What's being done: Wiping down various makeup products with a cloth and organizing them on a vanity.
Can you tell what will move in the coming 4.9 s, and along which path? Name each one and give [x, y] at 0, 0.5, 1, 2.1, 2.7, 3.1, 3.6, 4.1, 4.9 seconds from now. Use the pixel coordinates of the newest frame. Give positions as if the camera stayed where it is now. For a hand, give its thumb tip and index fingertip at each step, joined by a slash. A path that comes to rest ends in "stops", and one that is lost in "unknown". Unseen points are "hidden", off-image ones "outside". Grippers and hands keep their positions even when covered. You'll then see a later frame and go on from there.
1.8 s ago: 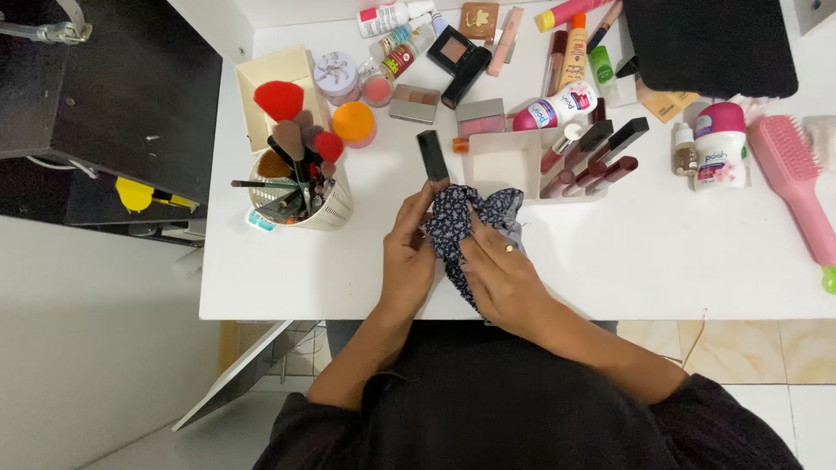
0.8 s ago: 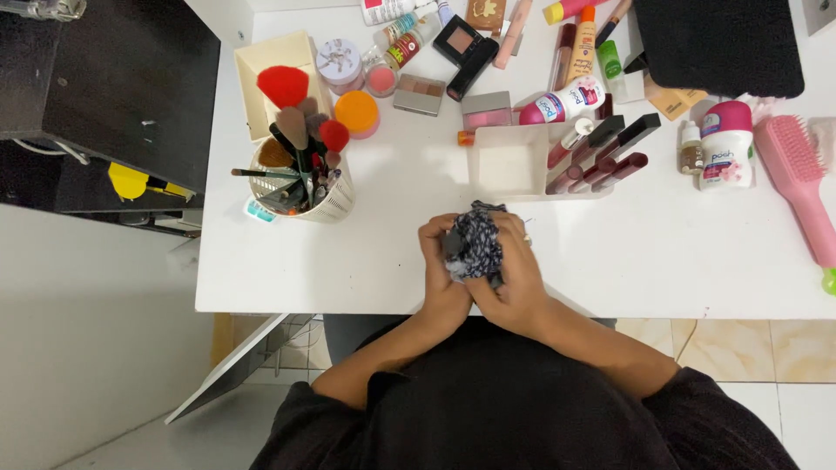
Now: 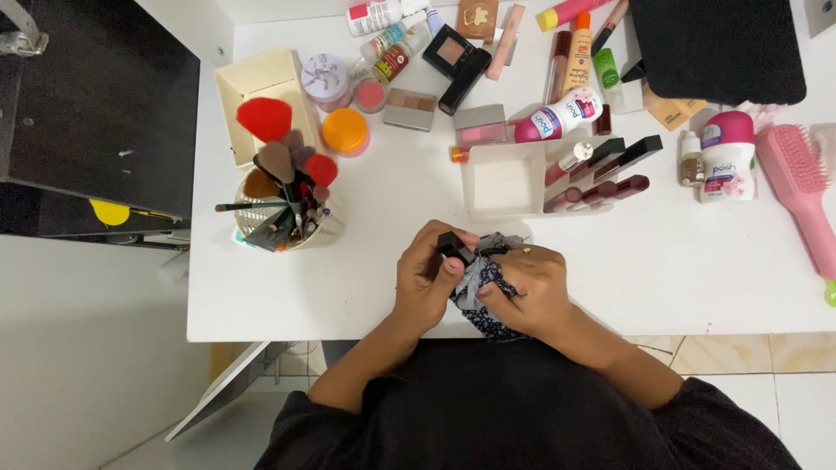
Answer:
navy floral cloth: [489, 287] [486, 281] [484, 257] [454, 298] [626, 276] [634, 256] [623, 219] [713, 179] [678, 191]
brown lip gloss with black square cap: [456, 251] [444, 236] hidden [451, 233] [503, 203] [511, 135] [534, 142] [560, 157] [559, 158]
red lip gloss with silver cap: [568, 163] [568, 163] [568, 163] [568, 163] [568, 163] [568, 163] [582, 130] [674, 98] [624, 118]
left hand: [459, 261]/[471, 241] [424, 232]/[455, 220] [475, 264]/[439, 192] [441, 230]/[460, 240] [516, 220]/[523, 190] [522, 152]/[520, 117] [539, 161]/[533, 126] [560, 176]/[555, 143] [525, 171]/[554, 137]
right hand: [477, 283]/[489, 280] [481, 280]/[500, 280] [502, 267]/[485, 228] [469, 314]/[454, 290] [710, 231]/[675, 228] [564, 167]/[568, 125] [593, 133]/[606, 106] [689, 91]/[707, 69] [630, 120]/[629, 96]

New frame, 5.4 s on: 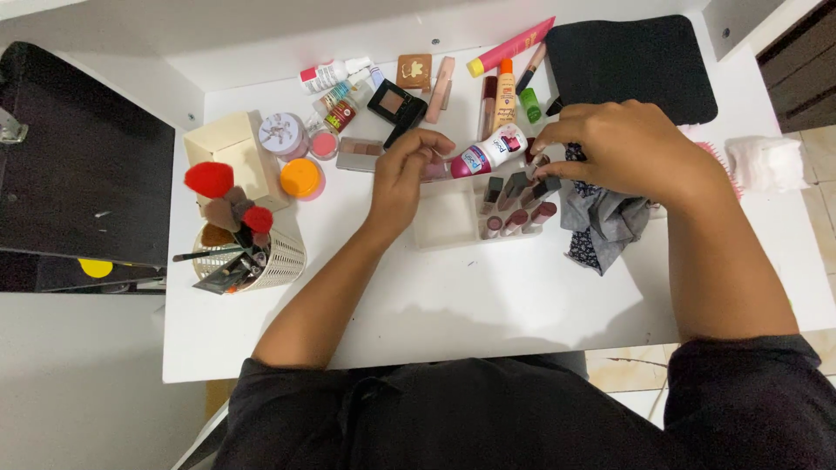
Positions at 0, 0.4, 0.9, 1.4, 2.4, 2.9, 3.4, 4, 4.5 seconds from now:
navy floral cloth: [602, 219] [602, 216] [596, 255] [572, 273] [425, 237] [422, 297] [417, 262] [432, 270] [440, 296]
pale pink lip gloss tube: [440, 89] [440, 89] [440, 89] [440, 89] [401, 199] [368, 270] [403, 277] [417, 295] [427, 309]
left hand: [420, 156]/[444, 148] [403, 102]/[416, 102] [406, 59]/[415, 53] [442, 117]/[429, 94] [409, 219]/[410, 187] [343, 259]/[378, 212] [398, 272]/[405, 258] [412, 301]/[415, 248] [415, 289]/[431, 255]
right hand: [545, 176]/[546, 144] [560, 157]/[569, 137] [589, 238]/[589, 208] [567, 300]/[538, 261] [424, 226]/[437, 169] [422, 258]/[423, 273] [428, 272]/[435, 236] [414, 257]/[436, 267] [444, 278]/[453, 279]

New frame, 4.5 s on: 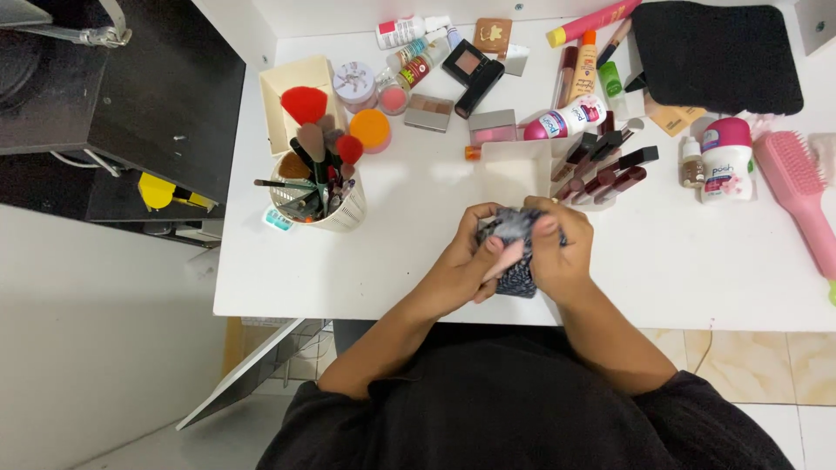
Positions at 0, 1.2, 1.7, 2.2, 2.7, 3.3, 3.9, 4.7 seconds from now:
navy floral cloth: [517, 248] [488, 273] [492, 262] [498, 196] [491, 210] [490, 241] [484, 253] [481, 256]
pale pink lip gloss tube: [503, 260] hidden [470, 226] hidden hidden [449, 207] [429, 200] [443, 197]
left hand: [497, 236]/[503, 214] [481, 265]/[489, 218] [455, 220]/[460, 185] [450, 211]/[473, 193] [470, 235]/[479, 210] [432, 208]/[461, 166] [436, 200]/[428, 161] [440, 203]/[425, 155]
right hand: [529, 227]/[527, 236] [504, 225]/[511, 248] [492, 252]/[501, 243] [480, 240]/[482, 193] [470, 244]/[472, 234] [463, 259]/[450, 239] [471, 260]/[474, 264] [481, 247]/[480, 245]

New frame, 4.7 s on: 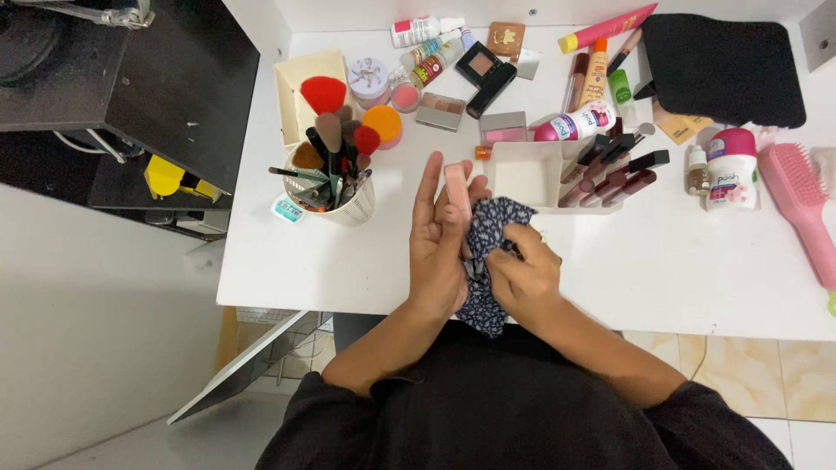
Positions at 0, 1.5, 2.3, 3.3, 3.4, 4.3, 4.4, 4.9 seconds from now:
navy floral cloth: [491, 261] [504, 260] [512, 260] [508, 267] [508, 268] [517, 266] [510, 270] [503, 271]
pale pink lip gloss tube: [458, 200] [481, 210] [490, 230] [486, 218] [488, 219] [505, 223] [503, 222] [487, 218]
left hand: [454, 206]/[440, 158] [492, 236]/[469, 183] [488, 251]/[477, 205] [487, 241]/[476, 187] [488, 245]/[478, 192] [502, 247]/[497, 198] [497, 244]/[494, 195] [485, 240]/[477, 190]
right hand: [491, 251]/[491, 249] [519, 237]/[511, 238] [523, 241]/[515, 229] [521, 240]/[519, 230] [519, 244]/[518, 232] [525, 226]/[536, 218] [513, 237]/[519, 231] [503, 236]/[507, 232]

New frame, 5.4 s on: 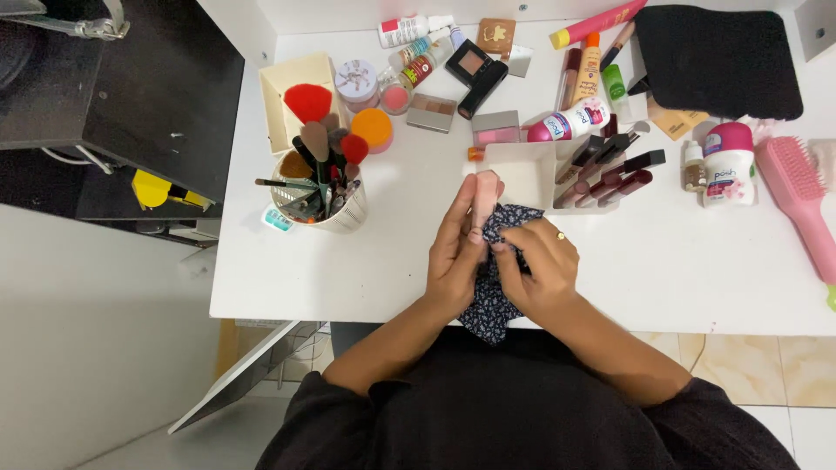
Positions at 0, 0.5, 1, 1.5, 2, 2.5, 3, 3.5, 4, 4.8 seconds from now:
navy floral cloth: [496, 270] [498, 281] [509, 269] [501, 275] [504, 278] [488, 290] [517, 265] [493, 290] [497, 278] [509, 280]
pale pink lip gloss tube: [482, 213] [481, 221] [496, 228] [488, 225] [491, 228] [474, 215] [492, 227] [453, 211] [465, 216] [504, 256]
left hand: [479, 232]/[472, 179] [471, 228]/[474, 182] [485, 233]/[498, 193] [477, 233]/[488, 189] [482, 236]/[491, 194] [462, 218]/[469, 179] [485, 231]/[492, 188] [440, 210]/[418, 168] [458, 218]/[441, 177] [503, 267]/[512, 244]
right hand: [501, 234]/[506, 229] [500, 246]/[504, 241] [532, 232]/[535, 206] [507, 241]/[508, 236] [513, 244]/[515, 240] [493, 268]/[491, 264] [538, 225]/[544, 211] [526, 290]/[513, 285] [490, 255]/[497, 250] [528, 262]/[531, 236]

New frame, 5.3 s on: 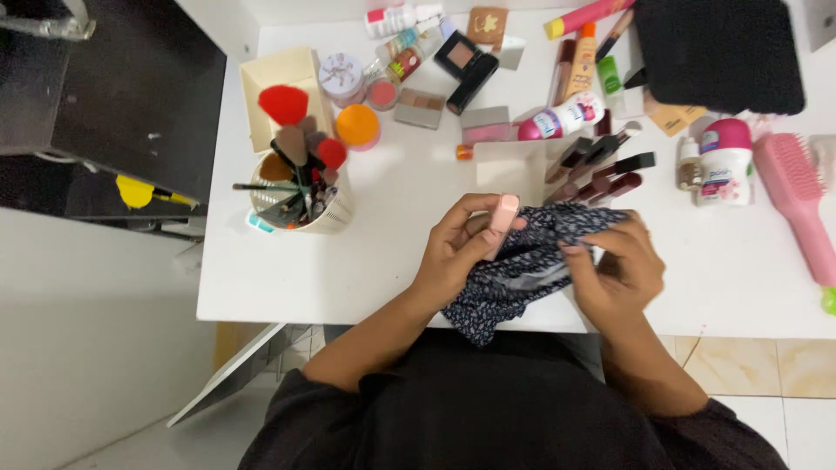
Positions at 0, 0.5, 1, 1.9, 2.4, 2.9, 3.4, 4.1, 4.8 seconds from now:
navy floral cloth: [529, 265] [658, 225] [628, 217] [619, 224] [621, 231] [624, 236] [617, 238] stops
pale pink lip gloss tube: [499, 227] [580, 69] [593, 78] [602, 129] [614, 129] stops
white and magenta roll-on deodorant: [562, 117] [562, 117] [562, 117] [562, 117] [562, 117] [570, 118] [560, 92] [547, 55] [551, 52]
left hand: [496, 233]/[503, 203] [564, 88]/[555, 46] [575, 96]/[581, 58] [571, 145]/[597, 112] [554, 75]/[554, 67] [565, 110]/[549, 103] [557, 102]/[555, 53] [546, 79]/[530, 40] [541, 141]/[533, 108]
right hand: [564, 239]/[576, 236] [806, 134]/[816, 122] [665, 107]/[658, 95] [634, 123]/[617, 109] [649, 152]/[617, 111] [646, 161]/[613, 116] [640, 161]/[611, 117] stops

